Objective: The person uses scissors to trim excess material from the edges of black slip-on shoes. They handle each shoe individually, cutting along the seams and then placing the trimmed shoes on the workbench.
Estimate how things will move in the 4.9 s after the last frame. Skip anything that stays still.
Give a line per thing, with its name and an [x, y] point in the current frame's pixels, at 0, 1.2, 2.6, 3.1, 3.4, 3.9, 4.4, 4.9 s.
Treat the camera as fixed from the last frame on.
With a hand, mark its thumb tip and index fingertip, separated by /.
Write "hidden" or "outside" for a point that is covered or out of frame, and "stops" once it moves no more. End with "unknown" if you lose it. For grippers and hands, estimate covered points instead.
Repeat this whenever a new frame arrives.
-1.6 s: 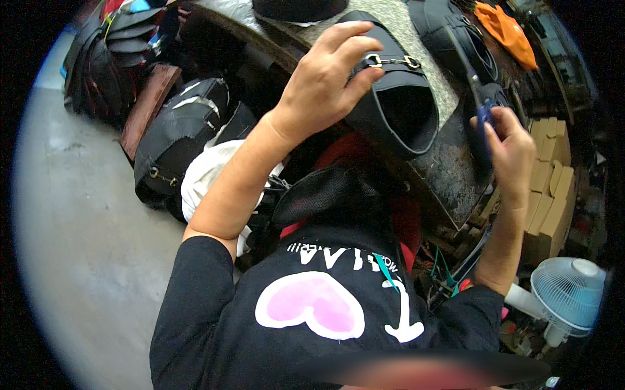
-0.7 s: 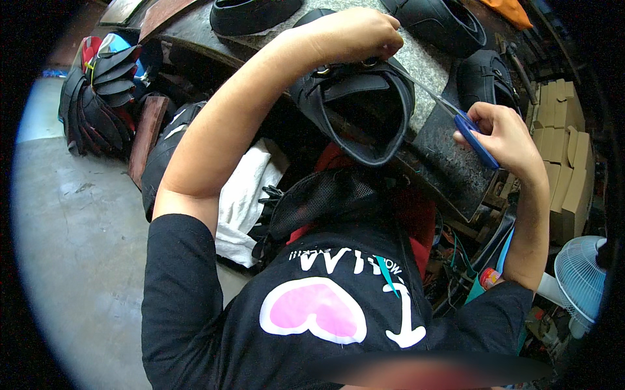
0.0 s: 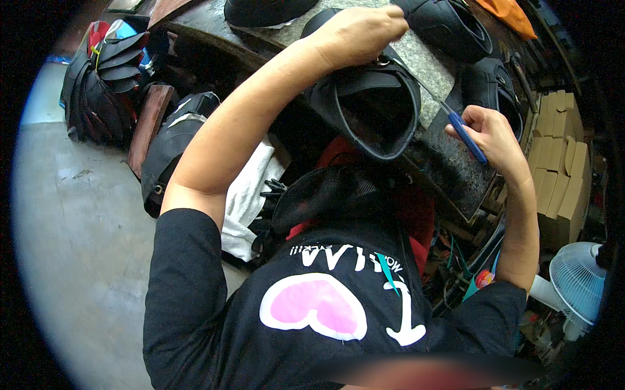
blue-handled scissors: [445, 107] [470, 125] [453, 89] [452, 91] [453, 92] [452, 91] [452, 89] [441, 77]
black loafer upper with metal buckle: [365, 90] [376, 64] [380, 68] [377, 69] stops
left hand: [391, 37]/[397, 32] [348, 24]/[320, 38] [388, 41]/[401, 41] [383, 51]/[385, 45] [381, 44]/[395, 35] [383, 52]/[385, 49] [380, 49]/[382, 47] [383, 47]/[382, 46]
right hand: [446, 127]/[466, 131] [474, 151]/[478, 140] [465, 112]/[484, 99] [463, 118]/[484, 104] [467, 120]/[484, 108] [466, 117]/[483, 103] [466, 115]/[482, 100] [467, 101]/[474, 81]

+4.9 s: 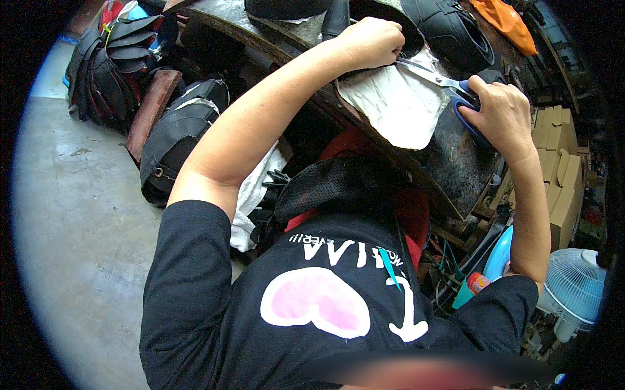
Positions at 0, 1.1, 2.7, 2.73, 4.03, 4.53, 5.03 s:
blue-handled scissors: [445, 83] [459, 88] [446, 105] [445, 108] [436, 108] [436, 109] [433, 113]
black loafer upper with metal buckle: [383, 73] [391, 72] [383, 68] [382, 67] [413, 58] stops
left hand: [392, 51]/[391, 50] [400, 46]/[408, 46] [350, 24]/outside [345, 27]/outside [378, 55]/[378, 53] [390, 47]/[383, 42] [396, 23]/[390, 19]
right hand: [468, 106]/[476, 88] [471, 111]/[487, 100] [458, 127]/[473, 120] [456, 130]/[471, 123] [444, 135]/[461, 124] [442, 134]/[462, 123] [440, 135]/[459, 127]

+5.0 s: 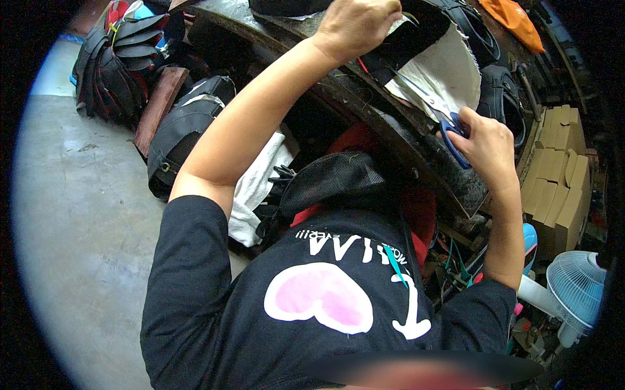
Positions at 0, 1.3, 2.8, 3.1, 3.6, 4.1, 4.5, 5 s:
blue-handled scissors: [438, 109] [447, 120] [440, 137] [444, 139] [432, 134] [422, 138] [436, 143] [439, 145]
black loafer upper with metal buckle: [416, 51] [412, 57] [400, 68] [403, 73] stops
left hand: [399, 18]/[393, 14] [387, 30]/[389, 19] [394, 41]/[405, 21] [402, 72]/[408, 46] [402, 73]/[405, 46] [401, 72]/[404, 46] [399, 72]/[403, 45] [408, 66]/[407, 44]
right hand: [446, 131]/[465, 123] [456, 146]/[471, 137] [445, 164]/[462, 158] [448, 165]/[466, 158] [433, 162]/[450, 157] [412, 162]/[435, 167] [429, 161]/[442, 174] [434, 164]/[448, 179]

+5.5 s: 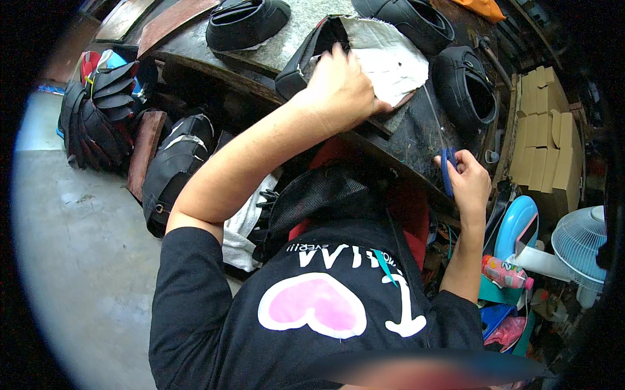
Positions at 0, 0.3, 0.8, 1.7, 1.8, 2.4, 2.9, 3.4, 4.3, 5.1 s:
blue-handled scissors: [442, 136] [448, 136] [448, 136] [448, 139] [448, 139] [448, 139] [448, 139] [468, 137] [489, 135] [432, 102]
black loafer upper with metal buckle: [355, 58] [349, 58] [334, 69] [325, 28] [320, 26] [329, 26] [330, 14] [344, 15] stops
black loafer upper with metal buckle: [465, 88] [465, 88] [465, 88] [465, 88] [465, 88] [464, 85] [503, 72] [398, 108] [398, 102] [402, 106]
left hand: [376, 102]/[355, 77] [362, 110]/[363, 92] [300, 74]/[302, 64] [344, 100]/[325, 51] [350, 100]/[346, 51] [339, 86]/[337, 36] [357, 76]/[349, 25] [322, 38]/[313, 16] [344, 88]/[348, 73] [375, 86]/[373, 81]
right hand: [441, 158]/[455, 165] [453, 158]/[467, 153] [409, 129]/[423, 103] [366, 78]/[364, 44] [365, 68]/[365, 30] [468, 119]/[484, 106] [497, 125]/[516, 132] [418, 172]/[438, 167] [492, 165]/[494, 154] [472, 128]/[472, 100]

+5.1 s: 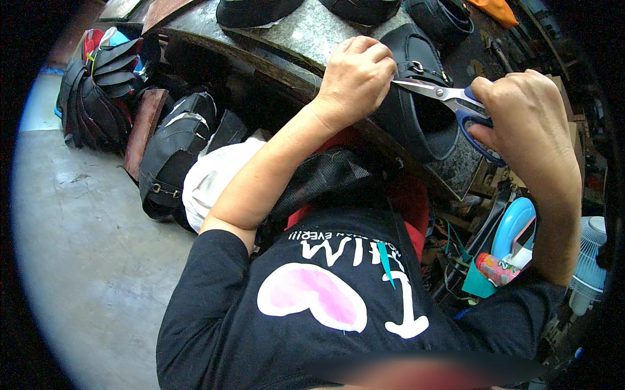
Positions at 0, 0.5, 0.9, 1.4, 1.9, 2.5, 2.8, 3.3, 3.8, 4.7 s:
blue-handled scissors: [447, 95] [460, 88] [481, 89] [482, 149] [480, 148] [468, 170] [456, 174] [458, 159] [456, 164] [547, 145]
black loafer upper with metal buckle: [415, 96] [416, 97] [418, 94] [418, 83] [410, 91] [392, 108] [389, 108] [390, 111] [386, 112] [479, 206]
left hand: [389, 74]/[388, 69] [387, 80]/[388, 68] [389, 92]/[389, 61] [371, 139]/[369, 112] [374, 150]/[376, 128] [429, 93]/[443, 99] [422, 94]/[426, 95] [429, 91]/[431, 89] [422, 94]/[422, 90] [417, 193]/[425, 152]
right hand: [485, 124]/[488, 96] [500, 112]/[505, 85] [499, 121]/[507, 111] [471, 171]/[477, 165] [485, 178]/[497, 170] [469, 194]/[479, 187] [459, 200]/[468, 192] [460, 185]/[471, 185] [456, 185]/[464, 182] [535, 166]/[532, 158]

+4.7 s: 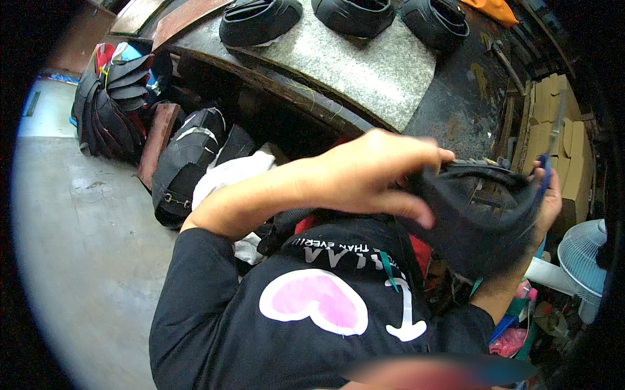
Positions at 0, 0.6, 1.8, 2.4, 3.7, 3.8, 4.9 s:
blue-handled scissors: [551, 146] [453, 145] [437, 118] [427, 128] [465, 113] [466, 112] [460, 94]
black loafer upper with metal buckle: [474, 214] [398, 96] [419, 78] [407, 92] stops
left hand: [409, 203]/[417, 161] [367, 40]/[351, 36] [372, 78]/[369, 70] [367, 73]/[372, 70] [414, 72]/[407, 65] [413, 70]/[408, 65] [409, 57]/[408, 54]
right hand: [540, 170]/[536, 162] [458, 172]/[470, 162] [444, 136]/[459, 128] [437, 154]/[449, 137] [478, 142]/[490, 130] [479, 140]/[491, 128] [478, 122]/[489, 106]

